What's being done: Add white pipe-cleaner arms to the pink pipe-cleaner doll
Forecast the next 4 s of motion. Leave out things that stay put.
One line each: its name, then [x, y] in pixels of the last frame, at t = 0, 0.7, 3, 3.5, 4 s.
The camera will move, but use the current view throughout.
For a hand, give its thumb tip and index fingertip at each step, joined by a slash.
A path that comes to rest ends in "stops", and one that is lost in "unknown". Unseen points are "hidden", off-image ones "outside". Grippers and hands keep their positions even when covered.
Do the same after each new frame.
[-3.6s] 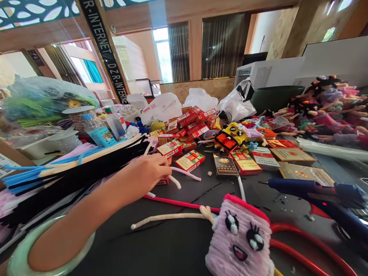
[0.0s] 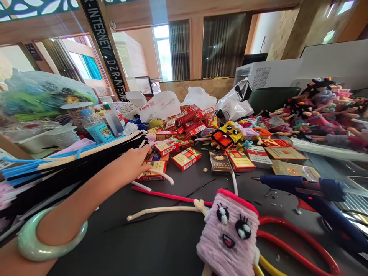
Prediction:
bent cream pipe cleaner: [158, 172] [146, 181] [159, 185] stops
left hand: [150, 164]/[150, 159] [134, 160]/[140, 161] [153, 142]/[146, 140] unknown
right hand: [211, 225]/[200, 209] [226, 212]/[204, 223] unknown

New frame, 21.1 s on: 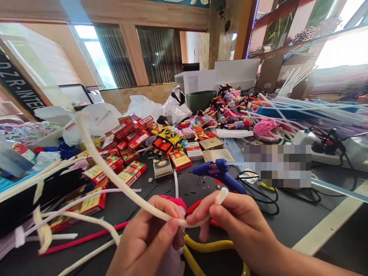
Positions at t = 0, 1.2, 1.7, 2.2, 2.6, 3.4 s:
white pipe cleaner: [141, 202] [158, 205] [151, 208] [150, 205] [148, 203] [142, 203]
left hand: [186, 218]/[179, 224] [190, 230]/[184, 227] [177, 220]/[173, 217] [176, 216]/[170, 216] [175, 215]/[169, 218] [175, 213]/[168, 216]
right hand: [206, 208]/[193, 224] [185, 240]/[196, 244] [189, 235]/[187, 227] [182, 253]/[182, 232] [185, 264]/[174, 252] outside

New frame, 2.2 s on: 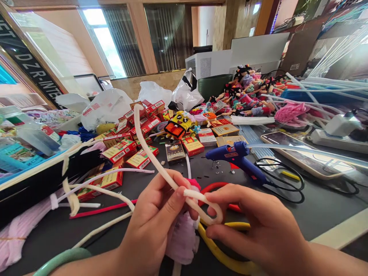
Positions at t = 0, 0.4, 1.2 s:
white pipe cleaner: [168, 179] [167, 176] [161, 174]
right hand: [201, 226]/[200, 206] [205, 235]/[195, 222] [235, 246]/[221, 250]

